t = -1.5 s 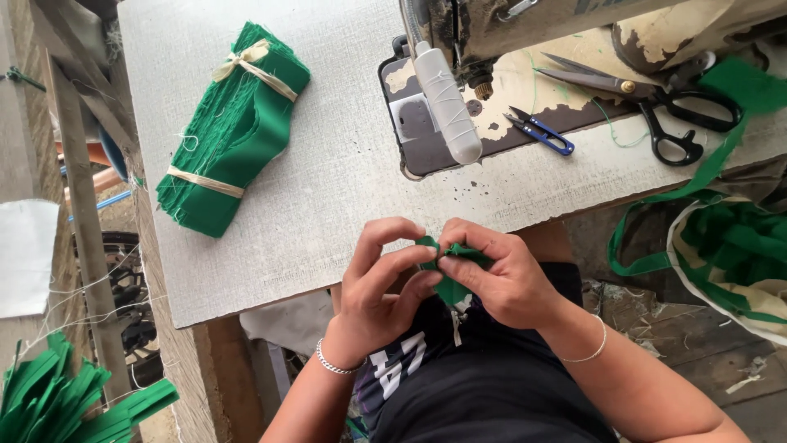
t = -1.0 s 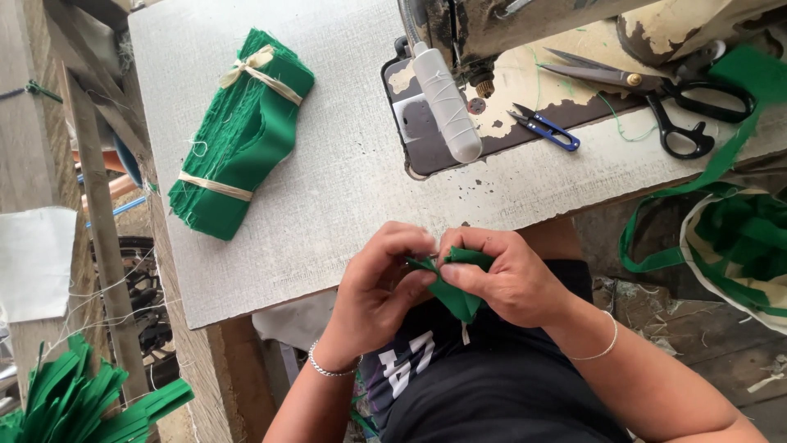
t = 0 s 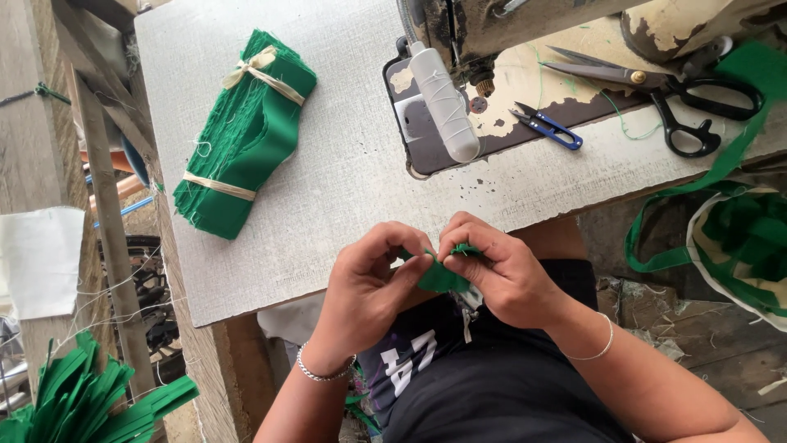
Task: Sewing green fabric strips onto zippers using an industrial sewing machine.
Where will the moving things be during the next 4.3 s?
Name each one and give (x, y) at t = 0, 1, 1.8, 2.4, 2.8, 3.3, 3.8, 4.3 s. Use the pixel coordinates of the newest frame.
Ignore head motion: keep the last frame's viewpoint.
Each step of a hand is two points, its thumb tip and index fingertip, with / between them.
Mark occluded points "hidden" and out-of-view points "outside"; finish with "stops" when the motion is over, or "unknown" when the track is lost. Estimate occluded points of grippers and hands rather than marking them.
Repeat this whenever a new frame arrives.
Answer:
green fabric strip with zipper: (445, 273) (445, 269) (448, 240) (449, 246) (358, 264) (335, 164) (346, 158) (340, 159)
left hand: (426, 258)/(420, 253) (429, 254)/(436, 249) (426, 226)/(432, 228) (443, 200)/(441, 200) (356, 204)/(338, 217) (436, 151)/(425, 146) (438, 140)/(430, 132) (431, 128)/(430, 130)
right hand: (446, 255)/(439, 264) (450, 255)/(447, 231) (474, 237)/(458, 221) (461, 196)/(451, 193) (378, 203)/(380, 214) (453, 162)/(449, 155) (456, 157)/(440, 148) (458, 159)/(438, 146)

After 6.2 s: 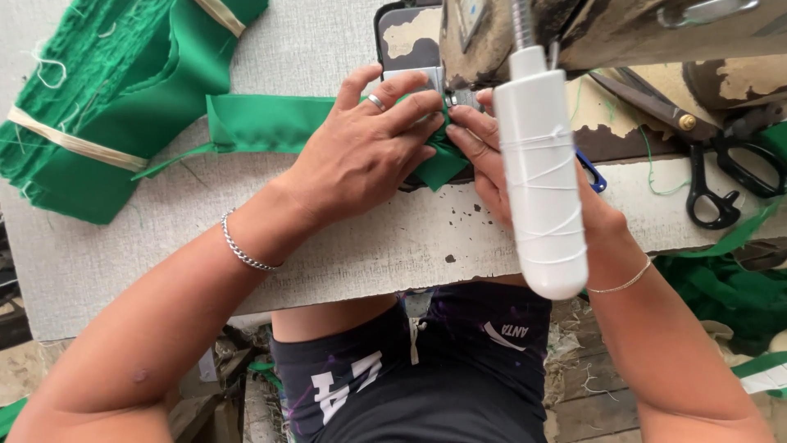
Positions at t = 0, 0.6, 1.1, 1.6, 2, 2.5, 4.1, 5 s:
green fabric strip with zipper: (317, 126) (313, 123) (312, 114) (310, 111) (305, 112) (300, 114) (345, 135) (439, 233)
left hand: (432, 146)/(436, 118) (426, 150)/(431, 137) (431, 145)/(435, 130) (434, 136)/(442, 104) (436, 139)/(434, 110) (431, 138)/(432, 108) (346, 154)/(343, 135) (401, 201)/(447, 189)
right hand: (475, 173)/(449, 125) (476, 164)/(448, 128) (483, 146)/(453, 116) (496, 129)/(492, 130) (619, 173)/(586, 163) (723, 143)/(696, 125) (766, 220)/(763, 174) (470, 219)/(455, 204)

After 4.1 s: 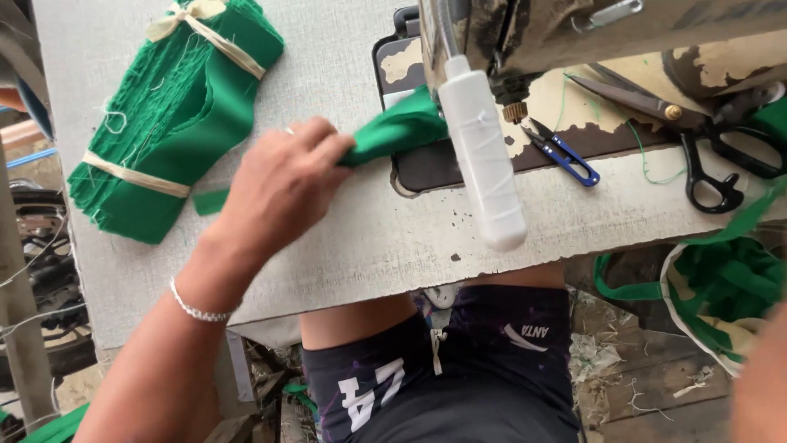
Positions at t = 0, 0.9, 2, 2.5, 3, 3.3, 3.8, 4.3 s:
green fabric strip with zipper: (350, 148) (440, 230) (457, 225) (455, 212) (459, 204) (459, 211) (459, 220) (456, 220)
left hand: (353, 164)/(349, 148) (404, 203)/(445, 189) (424, 222)/(448, 160) (425, 222)/(443, 155) (438, 286)/(457, 213) (445, 318)/(459, 260) (445, 283)/(458, 277) (457, 312)/(457, 286)
right hand: (772, 198)/(761, 152) (468, 214)/(453, 201) (481, 218)/(457, 196) (486, 207)/(452, 190) (482, 257)/(463, 223) (479, 282)/(473, 269) (479, 295)/(469, 281) (478, 304)/(460, 287)

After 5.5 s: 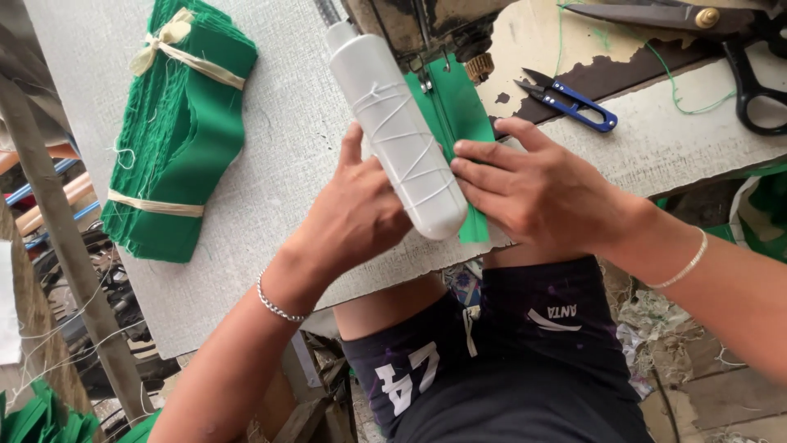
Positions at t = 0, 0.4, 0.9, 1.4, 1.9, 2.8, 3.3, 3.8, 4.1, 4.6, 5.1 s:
green fabric strip with zipper: (457, 117) (451, 72) (394, 74) (390, 61) (369, 2) (446, 61) (321, 69) (334, 78) (338, 87) (342, 91) (340, 74)
left hand: (419, 184)/(419, 191) (408, 137)/(409, 155) (422, 162)/(427, 151) (423, 167)/(437, 139) (411, 118)/(414, 109) (398, 109)/(397, 98) (428, 158)/(409, 121) (426, 160)/(418, 102) (426, 167)/(414, 109) (417, 158)/(415, 110) (406, 86)/(408, 99)
right hand: (469, 186)/(457, 182) (454, 152)/(439, 144) (468, 189)/(448, 160) (458, 198)/(445, 155) (456, 130)/(456, 118) (451, 124)/(444, 107) (490, 83)/(507, 92) (517, 67)/(459, 86) (451, 124)/(426, 112) (445, 110)/(427, 110) (421, 104)/(430, 100)

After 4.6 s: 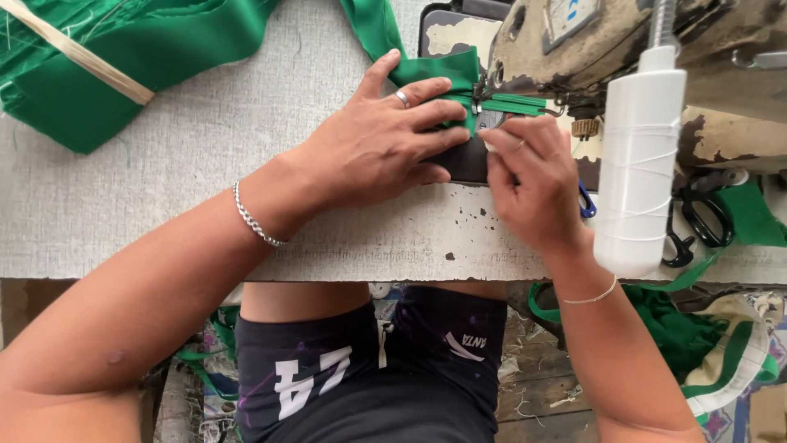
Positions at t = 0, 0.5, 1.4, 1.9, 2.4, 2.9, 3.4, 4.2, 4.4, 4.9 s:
green fabric strip with zipper: (406, 71) (418, 55) (414, 51) (426, 55) (423, 74) (424, 75) (425, 50) (250, 192) (239, 204) (257, 155)
blue thread snips: (585, 202) hidden hidden hidden hidden hidden hidden (439, 210) (376, 196) (541, 161)
left hand: (444, 173)/(465, 129) (472, 104)/(464, 116) (483, 105)/(463, 113) (475, 108)/(462, 125) (459, 161)/(466, 125) (456, 157)/(450, 134) (457, 148)/(455, 109) (335, 250)/(312, 188) (332, 250)/(310, 198) (360, 205)/(349, 169)
right hand: (496, 145)/(482, 136) (478, 128)/(488, 128) (487, 125)/(491, 110) (492, 126)/(488, 131) (500, 149)/(483, 127) (495, 141)/(476, 131) (513, 135)/(486, 120) (441, 219)/(437, 205) (386, 204)/(380, 194) (528, 178)/(550, 168)

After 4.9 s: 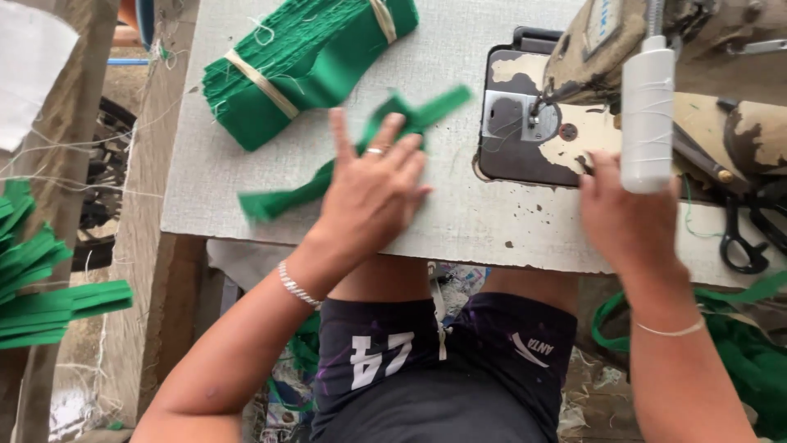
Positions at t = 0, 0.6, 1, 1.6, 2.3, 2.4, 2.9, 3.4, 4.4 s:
green fabric strip with zipper: (359, 150) (435, 163) (427, 204) (416, 197) (417, 197) (418, 197) (420, 198) (419, 183) (425, 159)
blue thread snips: (590, 166) (686, 199) stops
left hand: (432, 190)/(424, 162) (510, 209)/(547, 166) (490, 232)/(495, 235) (494, 216)/(501, 214) (511, 182)/(514, 178) (515, 181)/(516, 178) (531, 181)/(526, 182) (534, 163)/(524, 163) (534, 154)/(519, 149)
right hand: (578, 179)/(598, 169) (534, 218)/(529, 202) (560, 165)/(580, 147) (562, 157)/(549, 127) (505, 207)/(520, 191) (502, 210)/(522, 194) (509, 212)/(520, 206) (525, 194)/(528, 186) (520, 199)/(519, 174)

